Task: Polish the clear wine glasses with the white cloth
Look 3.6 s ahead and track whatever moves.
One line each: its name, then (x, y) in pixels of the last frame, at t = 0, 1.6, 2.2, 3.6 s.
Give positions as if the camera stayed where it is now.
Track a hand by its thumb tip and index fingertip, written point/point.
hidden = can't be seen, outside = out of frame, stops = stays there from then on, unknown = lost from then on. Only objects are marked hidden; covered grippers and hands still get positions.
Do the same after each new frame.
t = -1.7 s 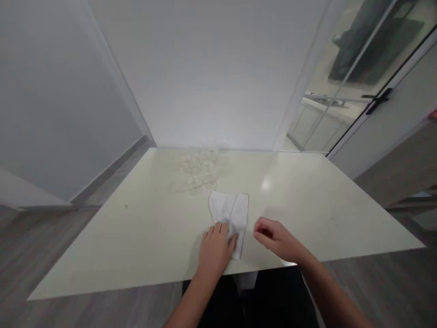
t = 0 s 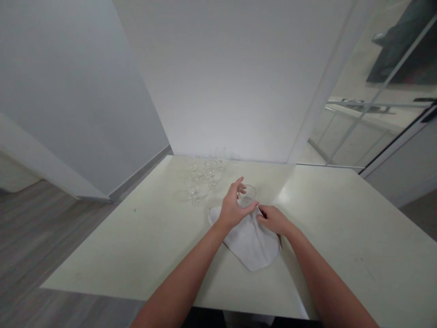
white cloth: (249, 240) (270, 219) (266, 221) (257, 219)
clear wine glass: (245, 197) (238, 193) (239, 193) (254, 202)
left hand: (255, 203)/(244, 179) (251, 202)/(237, 185) (232, 199)/(234, 200) (254, 209)/(255, 192)
right hand: (259, 216)/(259, 219) (285, 191)/(283, 197) (268, 202)/(269, 205) (260, 212)/(257, 212)

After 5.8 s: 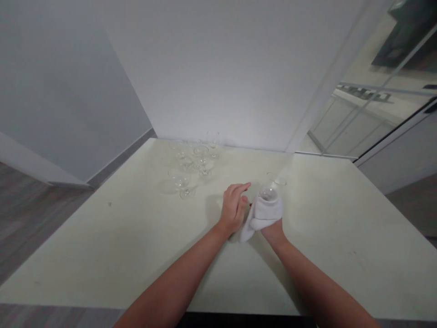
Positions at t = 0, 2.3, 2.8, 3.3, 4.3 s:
white cloth: hidden (251, 221) (265, 218) (251, 221) (264, 207)
clear wine glass: hidden (251, 207) (254, 199) (257, 193) (254, 201)
left hand: (246, 199)/(251, 187) (252, 208)/(254, 197) (259, 210)/(257, 191) (250, 196)/(253, 186) (255, 210)/(253, 186)

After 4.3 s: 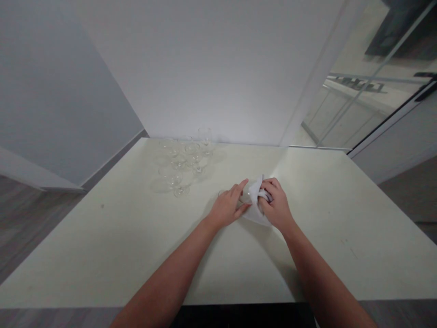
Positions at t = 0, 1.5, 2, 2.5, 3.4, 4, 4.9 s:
white cloth: (257, 200) (253, 199) (269, 213) (270, 208) (329, 205) (248, 214) (246, 208)
clear wine glass: (248, 196) (242, 191) (236, 183) (264, 185) (320, 177) stops
clear wine glass: (171, 179) (171, 179) (171, 179) (171, 179) (171, 179) (171, 179) (214, 189)
left hand: (249, 204)/(246, 181) (241, 199)/(242, 175) (245, 194)/(232, 174) (253, 206)/(246, 181) (244, 199)/(248, 199) (181, 178)/(142, 170) (224, 197)/(209, 177)
right hand: (261, 195)/(256, 191) (252, 200)/(248, 195) (266, 187)/(268, 176) (261, 187)/(272, 172) (324, 177)/(351, 168) (249, 199)/(250, 187) (250, 199)/(250, 198)

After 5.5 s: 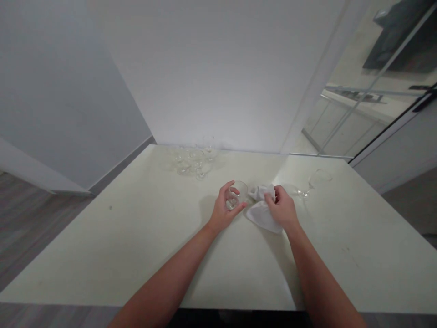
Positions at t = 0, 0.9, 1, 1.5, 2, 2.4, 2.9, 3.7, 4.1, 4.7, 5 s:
white cloth: (262, 210) (238, 209) (238, 206) (244, 206) (241, 203) (255, 205) (255, 206) (262, 202) (253, 204) (250, 208) (246, 207)
clear wine glass: (236, 195) (237, 195) (237, 194) (237, 194) (247, 193) (261, 194) (246, 197) (253, 196) (256, 193) (246, 197) (235, 196)
left hand: (246, 205)/(233, 183) (240, 204)/(236, 185) (240, 203)/(235, 183) (240, 201)/(233, 188) (242, 203)/(241, 186) (239, 200)/(241, 186) (243, 204)/(242, 188) (251, 214)/(246, 190) (250, 215)/(250, 188) (236, 203)/(242, 190) (237, 198)/(237, 189)
right hand: (268, 193)/(270, 196) (246, 201)/(243, 205) (246, 200)/(244, 194) (249, 196)/(247, 189) (237, 203)/(242, 188) (252, 192)/(255, 194) (258, 192)/(247, 189) (266, 189)/(258, 190) (243, 200)/(249, 192) (238, 206)/(242, 191) (242, 209)/(237, 197)

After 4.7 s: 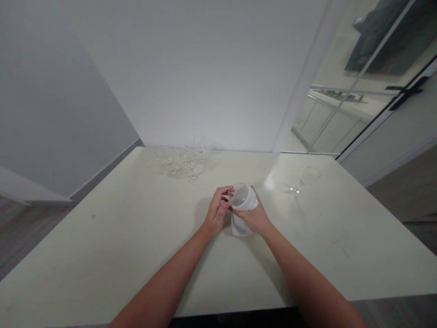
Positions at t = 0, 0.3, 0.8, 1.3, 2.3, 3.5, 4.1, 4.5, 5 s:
white cloth: (244, 209) (240, 208) (235, 213) (245, 209) (249, 207) (250, 194) (268, 186) (257, 190) (256, 197)
clear wine glass: (240, 198) (228, 197) (221, 195) (247, 197) (243, 194) (241, 197) (251, 196) (247, 196) (247, 202)
left hand: (230, 204)/(235, 191) (231, 199)/(230, 190) (217, 189)/(221, 185) (233, 201)/(239, 188) (242, 205)/(235, 185) (239, 208)/(238, 189) (240, 210)/(243, 192) (239, 207)/(240, 190) (240, 213)/(243, 195)
right hand: (231, 208)/(235, 191) (235, 209)/(230, 197) (237, 201)/(229, 206) (235, 202)/(238, 190) (253, 191)/(245, 195) (252, 190)/(245, 188) (285, 176)/(273, 175) (263, 185)/(256, 180) (255, 191)/(255, 178)

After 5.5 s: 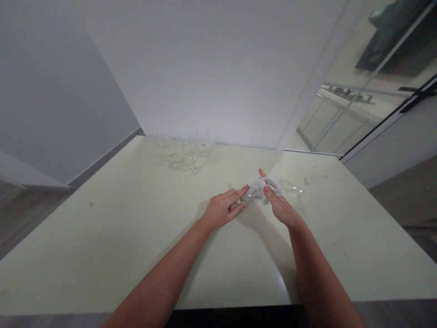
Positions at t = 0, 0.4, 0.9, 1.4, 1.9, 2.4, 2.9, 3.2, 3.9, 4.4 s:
white cloth: (263, 190) (263, 195) (270, 191) (266, 191) (269, 192) (334, 213) (330, 212) (326, 206) (276, 214) (235, 196)
clear wine glass: (251, 193) (250, 201) (253, 199) (236, 183) (262, 188) (329, 206) (329, 207) (328, 198) stops
left hand: (245, 207)/(248, 188) (246, 212)/(249, 194) (246, 210)/(249, 191) (235, 194)/(229, 178) (234, 198)/(240, 199) (223, 201)/(224, 206) (204, 177)/(204, 178) (207, 178)/(206, 179) (210, 179)/(209, 175) (222, 184)/(220, 188)
right hand: (264, 187)/(259, 173) (262, 189)/(255, 179) (266, 189)/(260, 183) (262, 185)/(262, 179) (256, 188)/(266, 173) (319, 199)/(342, 190) (319, 200)/(337, 193) (316, 195)/(333, 190) (276, 203)/(278, 202) (244, 185)/(245, 184)

